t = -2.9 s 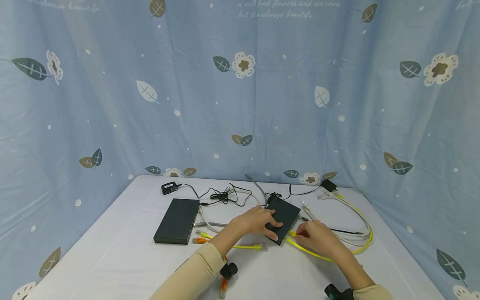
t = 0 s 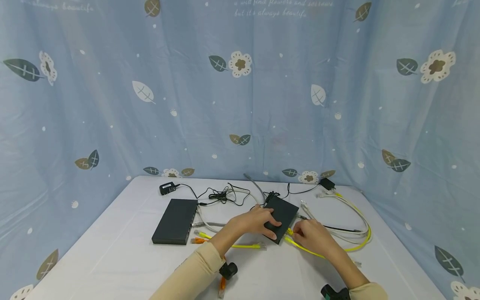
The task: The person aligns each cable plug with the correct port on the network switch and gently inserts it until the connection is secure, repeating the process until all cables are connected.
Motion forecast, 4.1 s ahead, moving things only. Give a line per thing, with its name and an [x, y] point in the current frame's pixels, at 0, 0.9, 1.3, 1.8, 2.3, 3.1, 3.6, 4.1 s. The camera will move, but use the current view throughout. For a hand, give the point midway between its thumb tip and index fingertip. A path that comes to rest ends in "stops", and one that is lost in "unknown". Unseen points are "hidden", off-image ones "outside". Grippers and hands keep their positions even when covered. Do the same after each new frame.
right hand: [294, 237] [292, 238] [293, 238] [292, 238] [295, 235] [308, 227] [315, 226] [318, 227]

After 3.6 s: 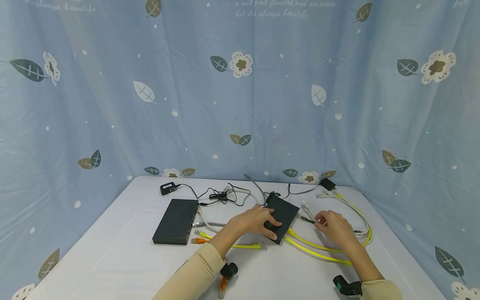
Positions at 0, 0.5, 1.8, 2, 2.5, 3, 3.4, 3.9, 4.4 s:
right hand: [315, 226] [318, 227] [322, 216] [319, 217] [315, 219] [313, 222] [308, 224] stops

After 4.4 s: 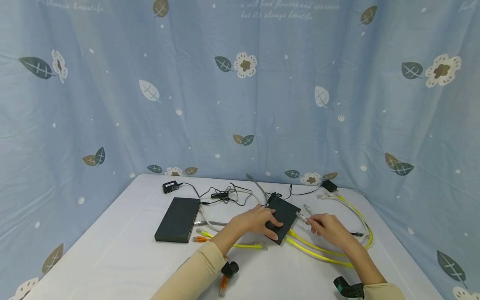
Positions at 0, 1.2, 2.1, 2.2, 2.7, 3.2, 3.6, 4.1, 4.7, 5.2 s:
right hand: [308, 226] [306, 237] [304, 239] stops

